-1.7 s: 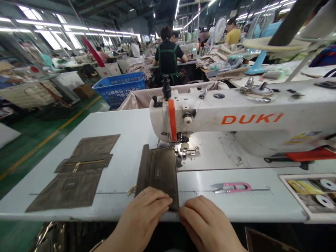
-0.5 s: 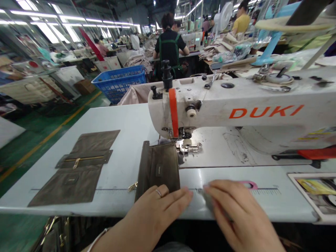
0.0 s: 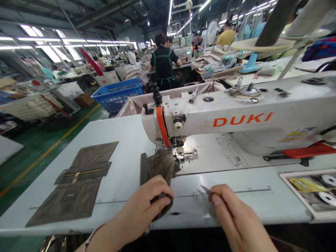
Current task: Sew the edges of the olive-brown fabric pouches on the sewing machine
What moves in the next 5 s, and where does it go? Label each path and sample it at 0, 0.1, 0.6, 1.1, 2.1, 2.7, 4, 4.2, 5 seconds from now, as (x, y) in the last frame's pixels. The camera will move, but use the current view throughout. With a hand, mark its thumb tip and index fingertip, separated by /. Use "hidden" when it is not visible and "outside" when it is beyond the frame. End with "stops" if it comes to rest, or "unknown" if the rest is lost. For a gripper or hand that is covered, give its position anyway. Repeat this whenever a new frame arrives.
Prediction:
olive-brown zippered fabric pouch: (158, 178) (157, 178) (156, 176) (157, 176) (154, 175) (156, 182) (156, 168) (156, 162) (152, 143)
pink thread snips: (211, 195) (200, 202) (190, 209) (191, 208) (210, 191) (221, 184) (221, 184) (221, 184) hidden
left hand: (166, 197)/(174, 202) (166, 196)/(173, 200) (168, 197)/(170, 200) (168, 197)/(170, 200) (162, 203)/(176, 198) (170, 215)/(180, 213) (169, 197)/(175, 198) (169, 190)/(175, 189) (169, 160)/(171, 161)
right hand: (212, 199)/(209, 201) (200, 205)/(198, 210) (187, 208)/(187, 218) (188, 207)/(188, 216) (205, 195)/(203, 196) (183, 222)/(178, 224) unknown

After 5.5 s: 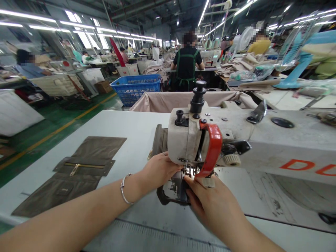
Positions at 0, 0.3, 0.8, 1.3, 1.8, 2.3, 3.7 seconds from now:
olive-brown zippered fabric pouch: (163, 146) (160, 146) (160, 147) (154, 196) (152, 189) (153, 168) (154, 157)
left hand: (182, 167)/(183, 169) (181, 168)/(184, 169) (178, 169)/(183, 173) (177, 193)/(186, 184) (181, 223)/(188, 202) (181, 194)/(185, 180) (182, 175)/(184, 176)
right hand: (192, 189)/(184, 178) (192, 189)/(184, 179) (191, 191)/(184, 183) (199, 204)/(185, 199) (197, 203)/(184, 200) (199, 193)/(184, 177) (197, 183)/(186, 177)

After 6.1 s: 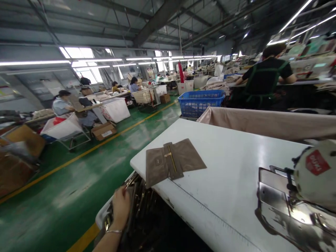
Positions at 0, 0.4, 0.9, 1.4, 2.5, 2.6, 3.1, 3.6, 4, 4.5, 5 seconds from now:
olive-brown zippered fabric pouch: (173, 161) (188, 176) (220, 209) outside outside outside (232, 226) (238, 193) (243, 193) stops

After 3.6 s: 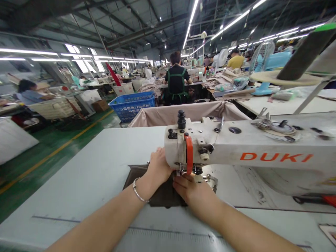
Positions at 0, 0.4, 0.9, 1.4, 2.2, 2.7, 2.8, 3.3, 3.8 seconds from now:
olive-brown zippered fabric pouch: (155, 187) (156, 186) (156, 191) (154, 189) (155, 188) (156, 186) (157, 183) (156, 179) (158, 176)
left hand: (180, 161)/(178, 159) (179, 180)/(184, 179) (178, 184)/(184, 185) (179, 187)/(183, 185) (175, 190)/(184, 182) (180, 201)/(189, 192) (179, 197)/(188, 188) (180, 199)/(186, 198) (180, 194)/(186, 193)
right hand: (181, 187)/(174, 185) (186, 191)/(180, 189) (186, 190)/(181, 190) (190, 191)/(182, 191) (190, 211)/(186, 209) (187, 210)/(184, 214) (187, 209)/(183, 211) (193, 204)/(187, 207) (194, 201)/(183, 195)

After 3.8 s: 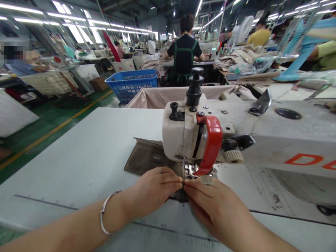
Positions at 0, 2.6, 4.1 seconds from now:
olive-brown zippered fabric pouch: (155, 162) (162, 208) (159, 207)
left hand: (177, 190)/(185, 188) outside outside
right hand: (194, 198)/(182, 191) outside/(178, 245) outside

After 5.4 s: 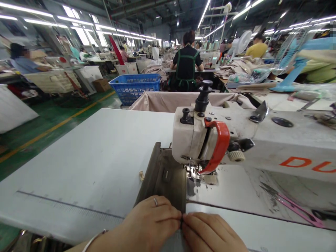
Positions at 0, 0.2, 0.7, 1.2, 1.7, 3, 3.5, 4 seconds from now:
olive-brown zippered fabric pouch: (165, 180) (166, 173) (167, 158) (166, 146) (164, 145) (155, 179) (156, 159) (155, 164)

